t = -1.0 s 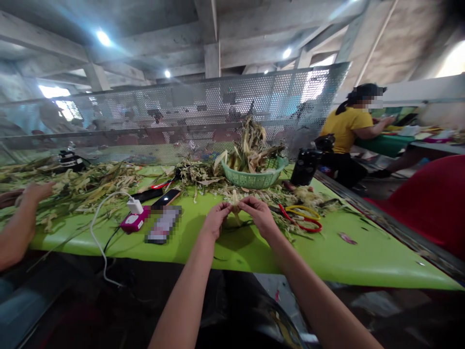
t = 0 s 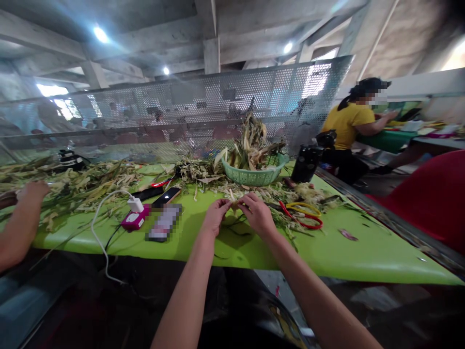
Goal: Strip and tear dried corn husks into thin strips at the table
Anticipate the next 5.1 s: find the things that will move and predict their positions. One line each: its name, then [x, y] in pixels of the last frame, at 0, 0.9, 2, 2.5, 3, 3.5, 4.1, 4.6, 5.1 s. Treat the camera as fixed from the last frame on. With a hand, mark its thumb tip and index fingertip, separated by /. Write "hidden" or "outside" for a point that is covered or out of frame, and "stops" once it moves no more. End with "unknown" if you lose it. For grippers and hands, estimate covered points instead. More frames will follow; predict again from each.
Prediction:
left hand: [234, 202]/[230, 204] [237, 205]/[233, 204] [236, 206]/[240, 205] [232, 204]/[239, 203] [238, 205]/[240, 206] [232, 201]/[234, 202] [238, 208]/[243, 204] [247, 207]/[249, 207] [245, 209]/[247, 211]
right hand: [240, 205]/[237, 206] [242, 207]/[237, 200] [242, 203]/[241, 200] [246, 197]/[242, 198] [251, 194]/[251, 195] [241, 201]/[243, 207] [245, 198]/[243, 202] [245, 198]/[247, 202] [239, 202]/[238, 199]

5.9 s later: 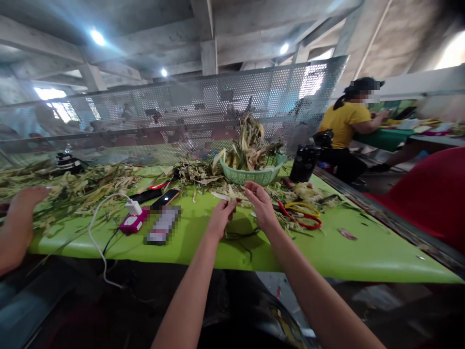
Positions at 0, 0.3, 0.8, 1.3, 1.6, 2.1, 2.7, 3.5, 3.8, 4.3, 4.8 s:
left hand: [238, 201]/[241, 204] [226, 196]/[233, 200] [227, 197]/[226, 204] [241, 204]/[246, 208] [237, 202]/[243, 206] [232, 201]/[233, 196] [226, 197]/[229, 197] [234, 200]/[233, 206] [242, 206]/[242, 210] [238, 202]/[241, 207] unknown
right hand: [244, 193]/[242, 188] [235, 203]/[237, 206] [239, 201]/[241, 204] [241, 198]/[242, 203] [245, 195]/[245, 194] [233, 204]/[236, 214] [236, 202]/[234, 197] [239, 201]/[239, 201] [239, 200]/[238, 203] [241, 197]/[239, 201] [238, 201]/[239, 199]

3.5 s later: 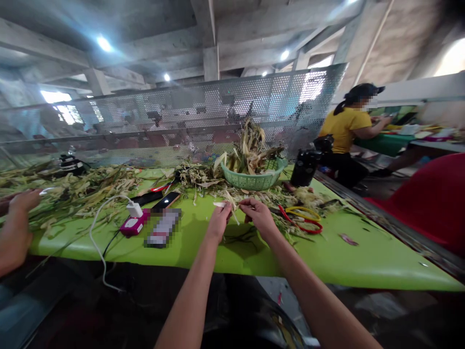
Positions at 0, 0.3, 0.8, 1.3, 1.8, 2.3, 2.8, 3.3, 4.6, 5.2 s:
pale dried corn husk piece: [230, 202] [234, 208] [235, 204] [231, 203] [236, 211] [230, 202] [228, 203] [233, 203] [227, 202] [224, 201]
left hand: [234, 203]/[233, 209] [242, 210]/[243, 213] [238, 206]/[241, 211] unknown
right hand: [240, 204]/[239, 204] [240, 204]/[238, 207] [241, 200]/[239, 205] [239, 204]/[240, 203] [236, 206]/[236, 207] [243, 200]/[240, 197] [236, 203]/[238, 209] [238, 202]/[237, 207] [236, 204]/[237, 208] [244, 199]/[244, 193]

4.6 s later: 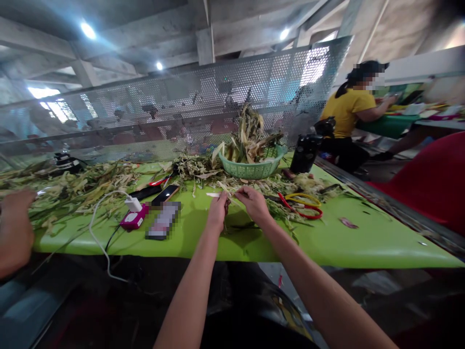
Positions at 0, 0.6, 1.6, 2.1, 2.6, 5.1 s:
right hand: [235, 194]/[236, 198] [243, 188]/[243, 183] [235, 194]/[239, 202] [238, 192]/[239, 198] [236, 196]/[236, 193] [235, 195]/[240, 203]

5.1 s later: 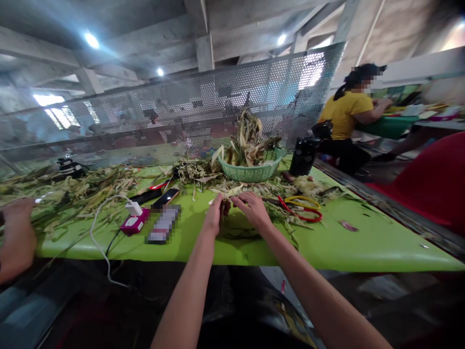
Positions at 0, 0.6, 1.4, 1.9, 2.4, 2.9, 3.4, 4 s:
right hand: [234, 198]/[239, 207] [233, 201]/[238, 212] [237, 197]/[236, 200] [239, 193]/[239, 191] [224, 214]/[222, 210] [237, 199]/[236, 197] [235, 207]/[228, 204] [234, 203]/[234, 205]

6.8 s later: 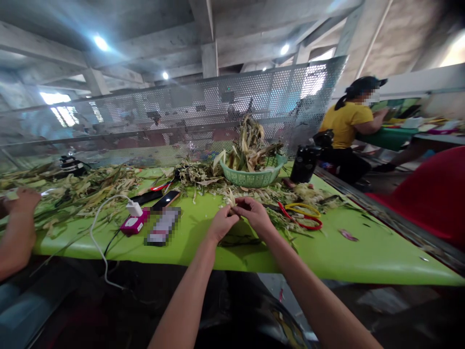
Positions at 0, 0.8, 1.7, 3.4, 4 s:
left hand: [239, 216]/[236, 216] [238, 205]/[237, 205] [239, 206]/[236, 211] unknown
right hand: [234, 208]/[236, 202] [239, 203]/[241, 203] [237, 203]/[238, 202] [237, 207]/[239, 212] [238, 209]/[239, 212]

